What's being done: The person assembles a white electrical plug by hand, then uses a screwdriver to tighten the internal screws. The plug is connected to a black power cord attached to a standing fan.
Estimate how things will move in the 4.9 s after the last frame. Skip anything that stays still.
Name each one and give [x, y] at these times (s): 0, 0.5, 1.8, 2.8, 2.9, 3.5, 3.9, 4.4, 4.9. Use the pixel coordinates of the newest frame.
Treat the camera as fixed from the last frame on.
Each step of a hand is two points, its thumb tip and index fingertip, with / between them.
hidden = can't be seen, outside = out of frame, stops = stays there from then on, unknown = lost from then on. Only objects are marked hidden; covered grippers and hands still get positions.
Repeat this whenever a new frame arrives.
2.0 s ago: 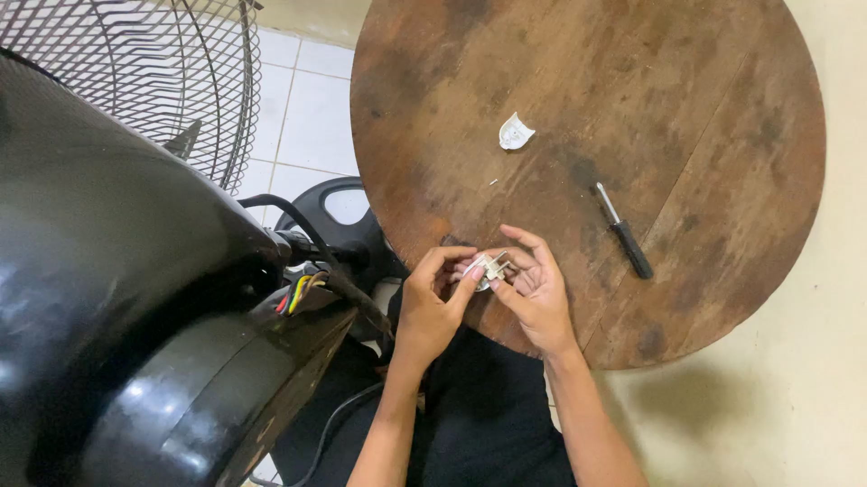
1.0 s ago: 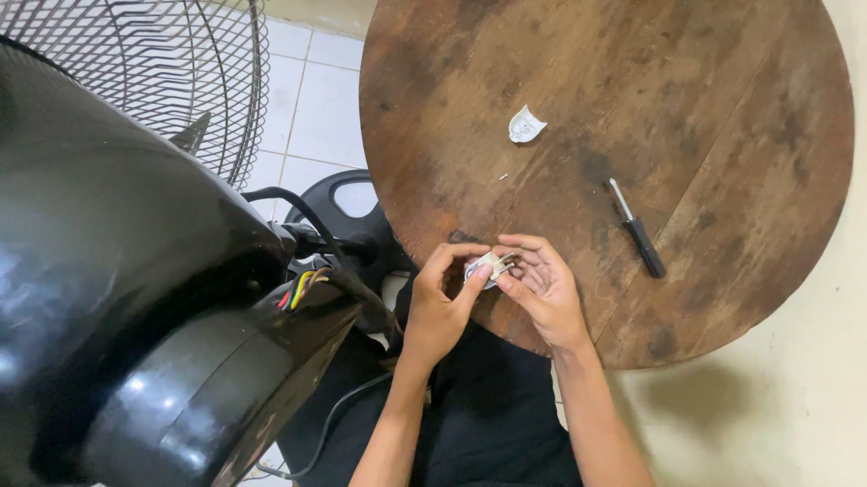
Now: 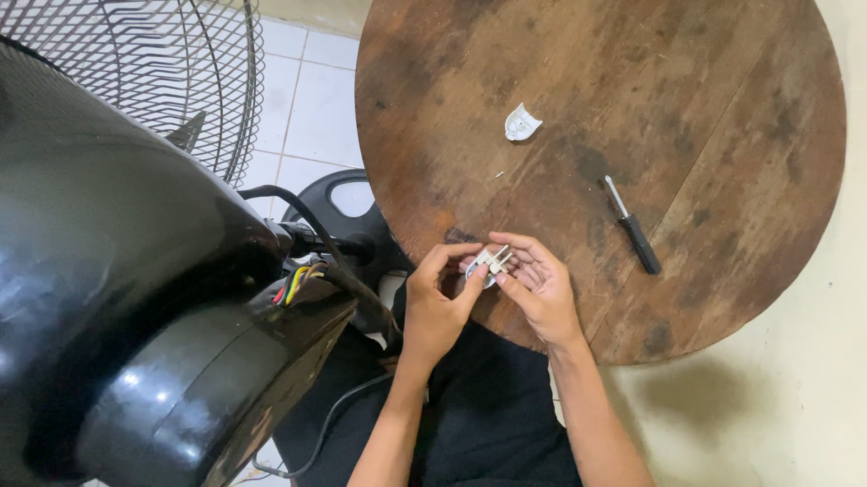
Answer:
left hand: [485, 267]/[478, 247] [490, 273]/[481, 260] [465, 258]/[466, 253] [467, 271]/[470, 254] [472, 274]/[472, 253] [476, 280]/[475, 250] [472, 275]/[471, 258] [472, 270]/[472, 255] [467, 269]/[467, 257]
right hand: [498, 276]/[495, 237] [501, 275]/[498, 237] [493, 276]/[495, 232] [490, 279]/[491, 246] [490, 279]/[491, 246] [496, 268]/[498, 235] [502, 263]/[506, 217] [490, 271]/[488, 234] [487, 276]/[485, 239]

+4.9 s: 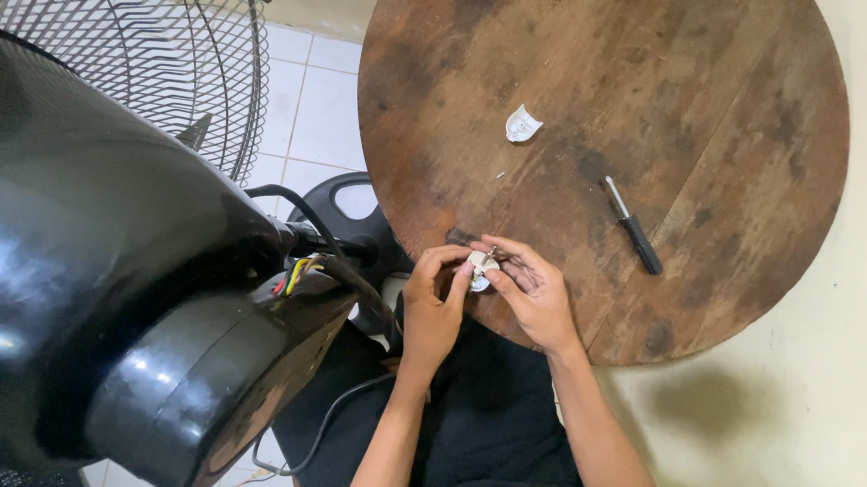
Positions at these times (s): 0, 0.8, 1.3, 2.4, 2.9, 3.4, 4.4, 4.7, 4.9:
white two-pin electrical plug: [481, 269] [478, 271] [480, 268] [475, 274] [475, 272] [465, 264] [463, 244] [479, 249] [474, 251]
white plug cover half: [522, 124] [522, 124] [522, 124] [522, 124] [522, 124] [522, 124] [535, 167] [510, 248] [505, 256]
left hand: [469, 268]/[468, 255] [466, 272]/[470, 257] [465, 274]/[469, 256] [488, 286]/[474, 252] [487, 287]/[474, 252] [476, 272]/[460, 245] [447, 237]/[468, 218] [466, 246]/[482, 225] [460, 246]/[476, 228]
right hand: [488, 274]/[486, 237] [493, 273]/[488, 246] [481, 284]/[482, 250] [489, 278]/[485, 254] [491, 275]/[488, 251] [532, 176]/[539, 134] [553, 163]/[546, 149] [526, 254]/[521, 229] [516, 266]/[516, 246]

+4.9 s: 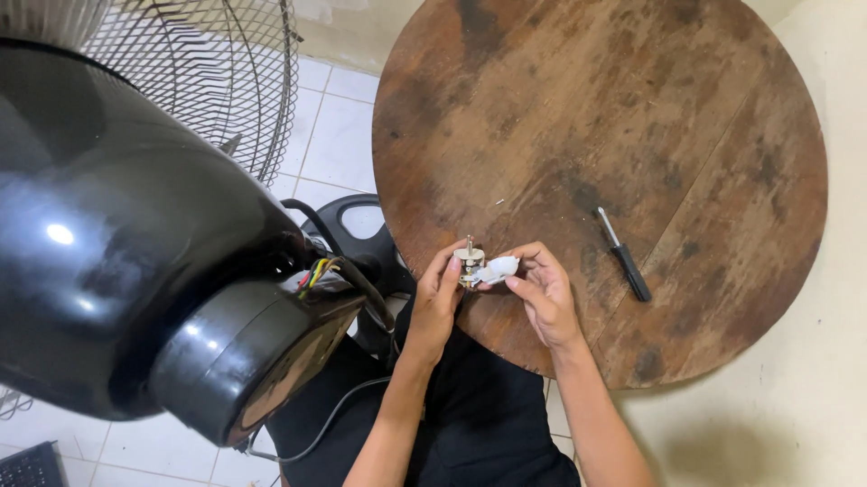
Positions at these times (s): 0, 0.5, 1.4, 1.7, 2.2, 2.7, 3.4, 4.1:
white two-pin electrical plug: [470, 264] [471, 265] [472, 265] [473, 265] [474, 266] [476, 268] [481, 266] [488, 272]
white plug cover half: [499, 269] [495, 270] [500, 289] [497, 284] [498, 283] [491, 289] [500, 276] [500, 279]
left hand: [456, 258]/[473, 242] [459, 261]/[474, 244] [461, 262]/[474, 242] [463, 262]/[474, 241] [464, 264]/[475, 244] [465, 268]/[477, 247] [478, 280]/[477, 251] [478, 283]/[483, 249]
right hand: [509, 279]/[510, 260] [513, 274]/[516, 247] [518, 301]/[526, 288] [496, 302]/[516, 277] [492, 302]/[510, 272] [484, 305]/[502, 273] [491, 290]/[507, 263] [492, 293]/[505, 257]

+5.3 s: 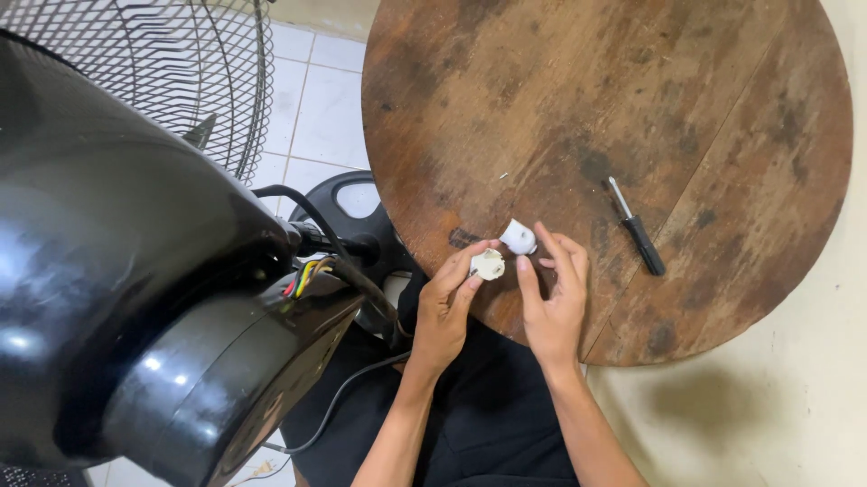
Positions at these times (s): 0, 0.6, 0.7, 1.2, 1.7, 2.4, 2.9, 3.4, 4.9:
white two-pin electrical plug: [488, 265] [498, 276] [498, 275] [496, 278] [500, 279] [495, 276] [495, 277] [497, 279] [476, 271]
white plug cover half: [518, 237] [528, 225] [528, 225] [528, 225] [528, 225] [528, 225] [528, 225] [528, 225] [513, 278]
left hand: [480, 275]/[489, 243] [491, 291]/[497, 244] [493, 299]/[495, 250] [492, 292]/[492, 263] [491, 294]/[496, 265] [485, 275]/[487, 259] [487, 281]/[487, 264] [489, 286]/[488, 268] [460, 270]/[489, 264]
right hand: [520, 261]/[537, 227] [505, 292]/[514, 265] [505, 289]/[519, 266] [497, 297]/[502, 260] [506, 286]/[511, 269] [503, 285]/[506, 261] [503, 286]/[511, 267] [506, 286]/[523, 279] [503, 299]/[510, 257]

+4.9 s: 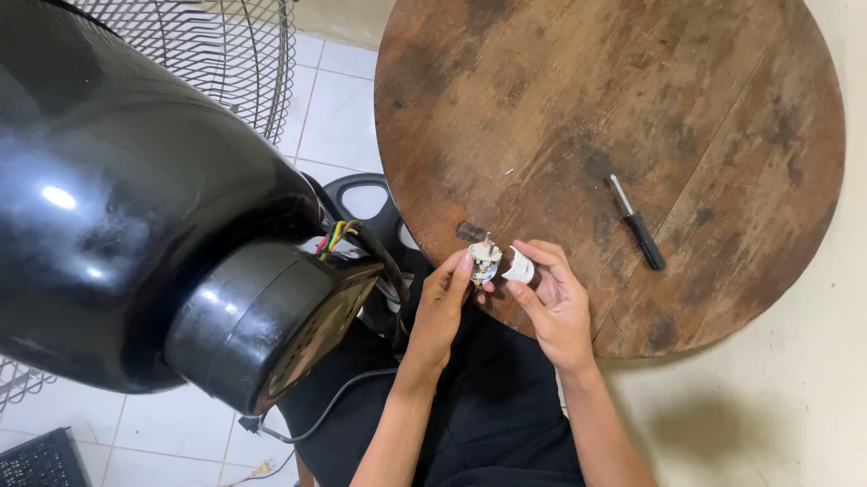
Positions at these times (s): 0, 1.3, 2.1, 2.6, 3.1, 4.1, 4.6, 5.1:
white two-pin electrical plug: [484, 260] [495, 262] [499, 279] [502, 279] [508, 285] [504, 284] [493, 295] [498, 297]
white plug cover half: [519, 266] [507, 276] [511, 290] [511, 291] [517, 296] [510, 297] [503, 304] [506, 308]
left hand: [469, 257]/[496, 253] [487, 274]/[489, 243] [486, 294]/[494, 259] [493, 296]/[496, 265] [498, 300]/[499, 269] [514, 312]/[499, 270] [500, 317]/[493, 277] [501, 313]/[498, 276]
right hand: [509, 285]/[516, 246] [493, 290]/[513, 264] [497, 307]/[511, 280] [497, 308]/[513, 285] [507, 307]/[525, 292] [501, 303]/[521, 286] [507, 313]/[511, 269] [505, 314]/[514, 284]

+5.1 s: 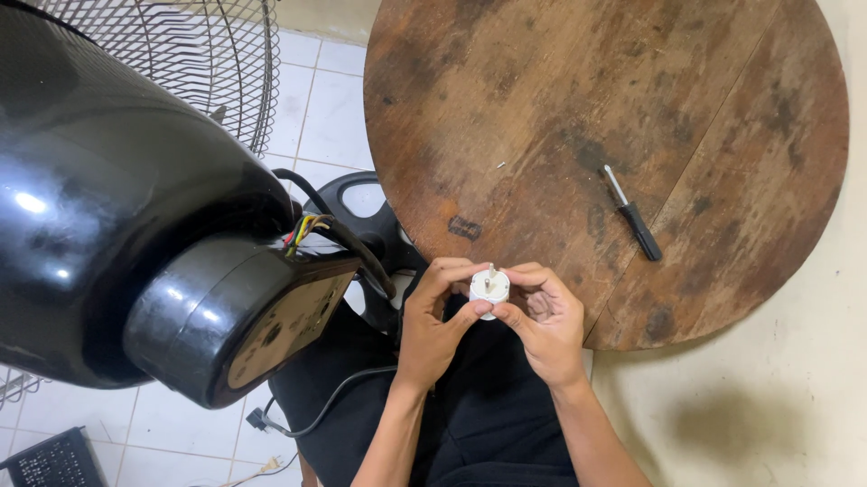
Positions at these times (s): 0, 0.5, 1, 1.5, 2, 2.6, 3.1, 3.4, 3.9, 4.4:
white two-pin electrical plug: [489, 289] [485, 290] [488, 294] [474, 296] [471, 295] [476, 296] [469, 294] [474, 300] [470, 326] [474, 355]
white plug cover half: [497, 300] [495, 303] [497, 304] [485, 305] [483, 303] [488, 304] [483, 297] [490, 304] [484, 328] [489, 357]
left hand: [491, 306]/[487, 268] [475, 286]/[485, 271] [476, 286]/[484, 278] [466, 287]/[466, 278] [468, 286]/[472, 272] [484, 301]/[477, 276] [472, 299]/[467, 274] [477, 306]/[471, 278] [471, 332]/[475, 302] [473, 355]/[485, 330]
right hand: [496, 307]/[505, 277] [479, 321]/[497, 264] [483, 323]/[496, 267] [464, 329]/[489, 269] [463, 321]/[479, 271] [476, 326]/[482, 279] [472, 324]/[488, 283] [473, 326]/[488, 286] [479, 364]/[492, 331] [502, 395]/[503, 391]

